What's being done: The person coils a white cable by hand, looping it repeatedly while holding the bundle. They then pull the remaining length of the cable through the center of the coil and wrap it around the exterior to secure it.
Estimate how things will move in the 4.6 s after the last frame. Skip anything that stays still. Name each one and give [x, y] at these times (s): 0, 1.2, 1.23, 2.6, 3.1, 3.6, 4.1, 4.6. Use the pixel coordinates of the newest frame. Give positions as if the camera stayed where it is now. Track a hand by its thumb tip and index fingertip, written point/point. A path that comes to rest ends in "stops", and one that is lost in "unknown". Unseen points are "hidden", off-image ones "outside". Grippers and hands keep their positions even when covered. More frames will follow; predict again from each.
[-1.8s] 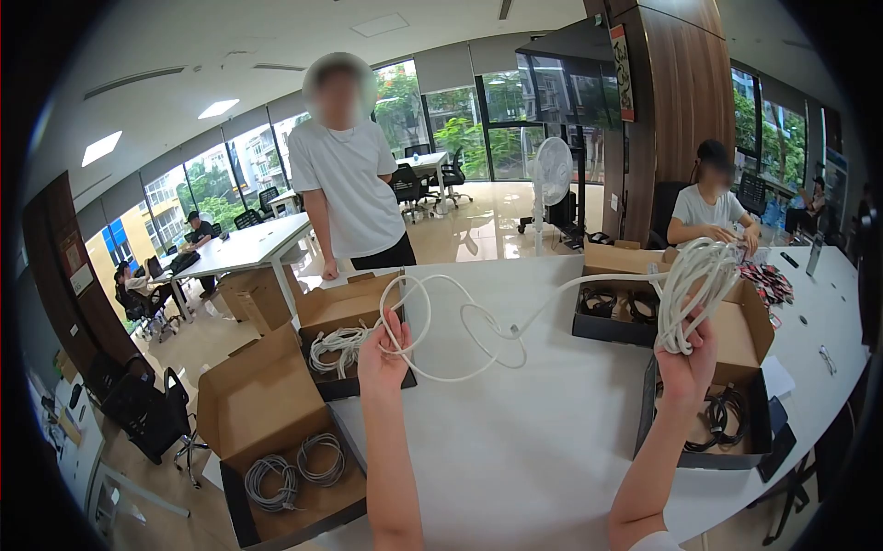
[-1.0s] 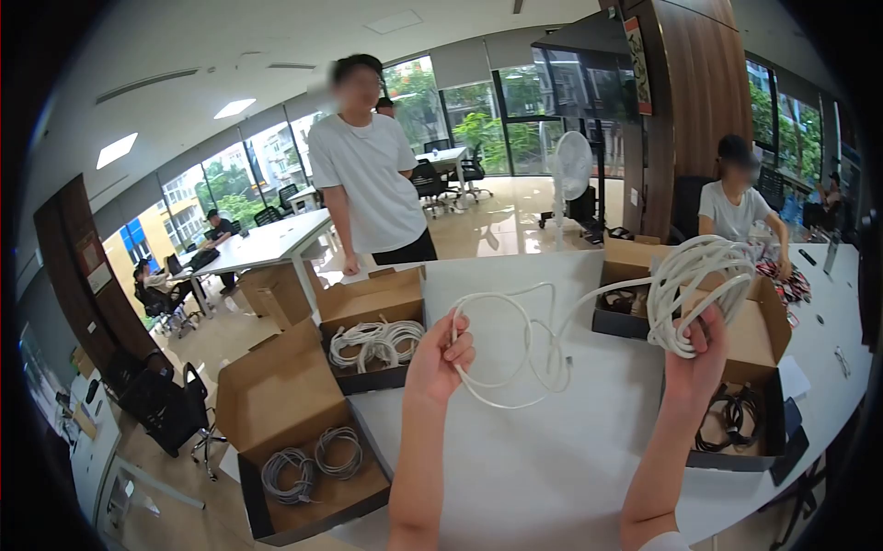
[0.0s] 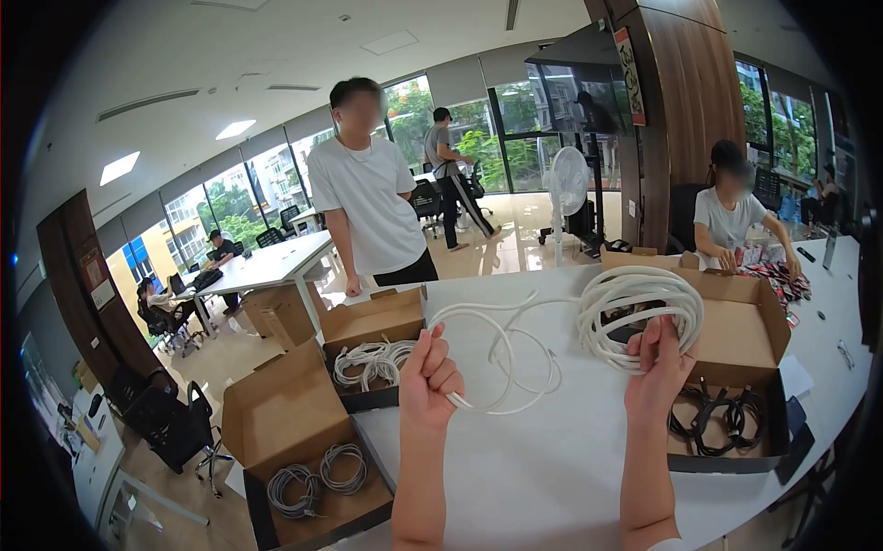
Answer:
coiled white cable: [637, 317] [522, 366] [526, 362] [535, 392] [542, 376] [546, 376] [530, 366] [552, 359]
left hand: [421, 331]/[438, 329] [587, 462]/[600, 420] [578, 448]/[583, 400] [526, 390]/[513, 357] [532, 391]/[504, 365] [535, 375]/[532, 380] [513, 356]/[517, 354] [534, 376]/[523, 325]
right hand: [669, 316]/[667, 311] [544, 355]/[535, 345] [547, 352]/[539, 344] [555, 376]/[545, 374] [570, 361]/[560, 349] [568, 360]/[561, 350] [545, 361]/[551, 331] [573, 348]/[574, 336]

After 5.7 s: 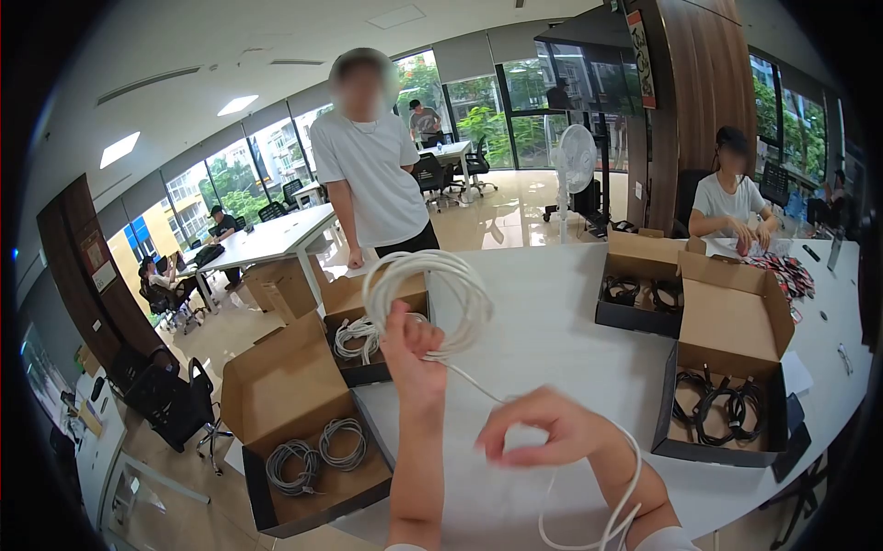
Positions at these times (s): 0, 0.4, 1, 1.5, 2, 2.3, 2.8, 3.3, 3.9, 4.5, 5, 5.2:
coiled white cable: [428, 303] [354, 312] [360, 313] [364, 308] [364, 306] [336, 315] [385, 303] [459, 306] [510, 317] [546, 325] [538, 331] [540, 337]
left hand: [396, 304]/[402, 322] [323, 325]/[341, 348] [331, 329]/[349, 360] [332, 319]/[345, 330] [331, 316]/[348, 356] [300, 327]/[320, 363] [357, 310]/[372, 352] [428, 305]/[435, 313] [480, 308]/[482, 316] [513, 333]/[516, 345] [513, 335]/[515, 342] [513, 334]/[523, 336]
right hand: [510, 469]/[479, 439] [507, 416]/[503, 401] [528, 349]/[524, 356] [531, 369]/[532, 355] [584, 305]/[586, 287] [684, 277]/[679, 263] [529, 379]/[517, 377] [527, 325]/[503, 326] [584, 334]/[544, 286] [574, 310]/[583, 303] [566, 326]/[573, 305] [567, 330]/[573, 304]

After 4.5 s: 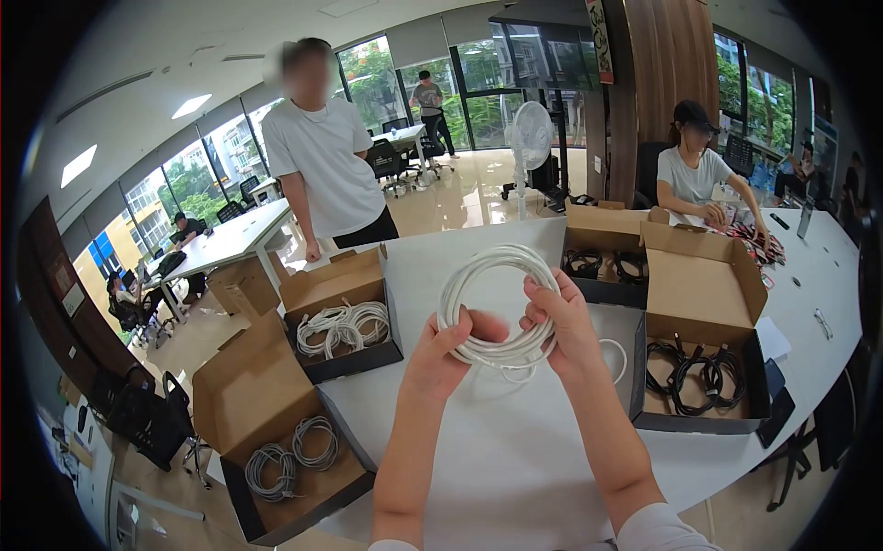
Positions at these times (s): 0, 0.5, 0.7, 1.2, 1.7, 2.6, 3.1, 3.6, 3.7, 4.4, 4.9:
coiled white cable: [499, 306] [492, 313] [495, 319] [478, 309] [344, 288] [451, 305] [500, 342] [492, 353] [489, 353] [520, 339] [510, 366]
left hand: [463, 317]/[469, 329] [464, 319]/[468, 327] [465, 318]/[476, 319] [441, 302]/[453, 294] [311, 306]/[315, 294] [404, 297]/[417, 291] [471, 333]/[482, 330] [483, 348]/[488, 339] [482, 347]/[485, 335] [437, 321]/[449, 275] [432, 298]/[429, 277]
right hand: [529, 288]/[538, 280] [521, 305]/[528, 283] [523, 310]/[527, 282] [527, 296]/[529, 261] [519, 322]/[502, 318] [550, 268]/[552, 295] [539, 303]/[545, 291] [504, 354]/[495, 313] [496, 354]/[487, 329] [543, 325]/[543, 326] [525, 358]/[521, 359]

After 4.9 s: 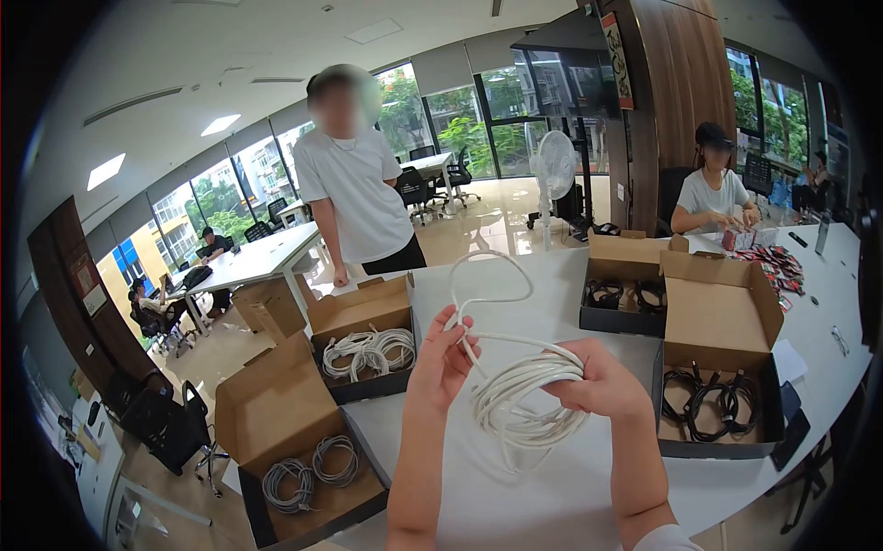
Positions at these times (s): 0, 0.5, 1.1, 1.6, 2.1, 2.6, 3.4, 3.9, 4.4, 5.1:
coiled white cable: [528, 393] [609, 320] [593, 332] [573, 340] [544, 369] [541, 364] [524, 368] [424, 349] [346, 408] [421, 525]
left hand: [458, 328]/[455, 308] [393, 318]/[396, 305] [457, 331]/[459, 302] [529, 419]/[512, 320] [532, 375]/[480, 306] [520, 377]/[512, 331] [491, 355]/[488, 366] [389, 351]/[387, 371] [306, 418]/[307, 433] [407, 522]/[397, 506]
right hand: [542, 386]/[538, 386] [630, 304]/[625, 303] [613, 322]/[606, 317] [597, 331]/[591, 318] [561, 371]/[549, 348] [566, 370]/[557, 352] [549, 352]/[545, 331] [522, 449]/[503, 455] [555, 482]/[528, 477] [673, 399]/[659, 395]

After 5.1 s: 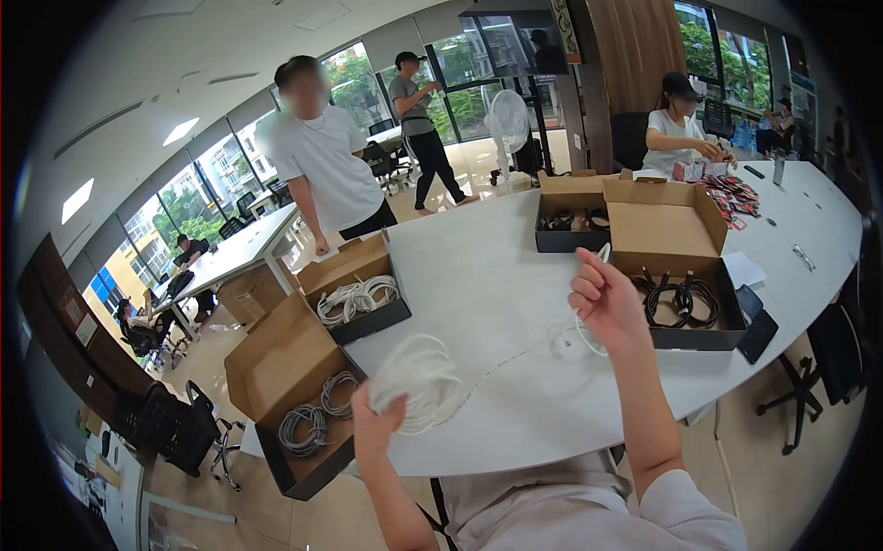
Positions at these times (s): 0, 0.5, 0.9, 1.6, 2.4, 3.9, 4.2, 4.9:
coiled white cable: [417, 384] [431, 373] [425, 351] [494, 390] [468, 389] [483, 398] [487, 390] [529, 393]
left hand: [406, 394]/[397, 384] [390, 389]/[405, 377] [381, 366]/[405, 367] [458, 385]/[465, 396] [449, 385]/[443, 388] [469, 402]/[434, 391] [479, 409]/[467, 391] [513, 400]/[486, 358]
right hand: [595, 258]/[582, 255] [566, 274]/[551, 271] [539, 363]/[539, 351] [538, 362]/[525, 353] [504, 425]/[508, 384] [504, 377]/[497, 373] [500, 366]/[496, 363] [553, 381]/[543, 368]

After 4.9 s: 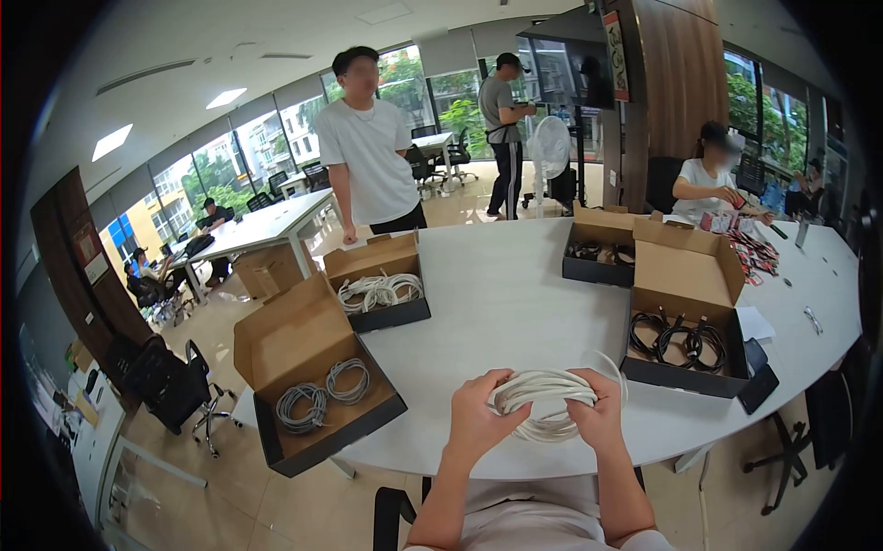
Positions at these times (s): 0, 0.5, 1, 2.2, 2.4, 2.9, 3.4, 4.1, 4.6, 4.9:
coiled white cable: [544, 402] [536, 397] [516, 381] [518, 268] [520, 252] [520, 258] [498, 234] [459, 234] [440, 232] [469, 234]
left hand: [526, 407]/[508, 362] [521, 397]/[500, 367] [504, 379]/[489, 342] [506, 283]/[498, 261] [493, 265]/[481, 225] [511, 271]/[508, 255] [481, 232]/[482, 238] [441, 234]/[437, 253] [422, 233]/[419, 253] [450, 234]/[444, 247]
right hand: [567, 394]/[561, 380] [566, 390]/[557, 372] [541, 370]/[531, 348] [541, 262]/[529, 257] [547, 246]/[538, 246] [544, 256]/[537, 254] [515, 232]/[515, 226] [510, 221]/[512, 215] [514, 224]/[507, 231] [535, 217]/[535, 208]

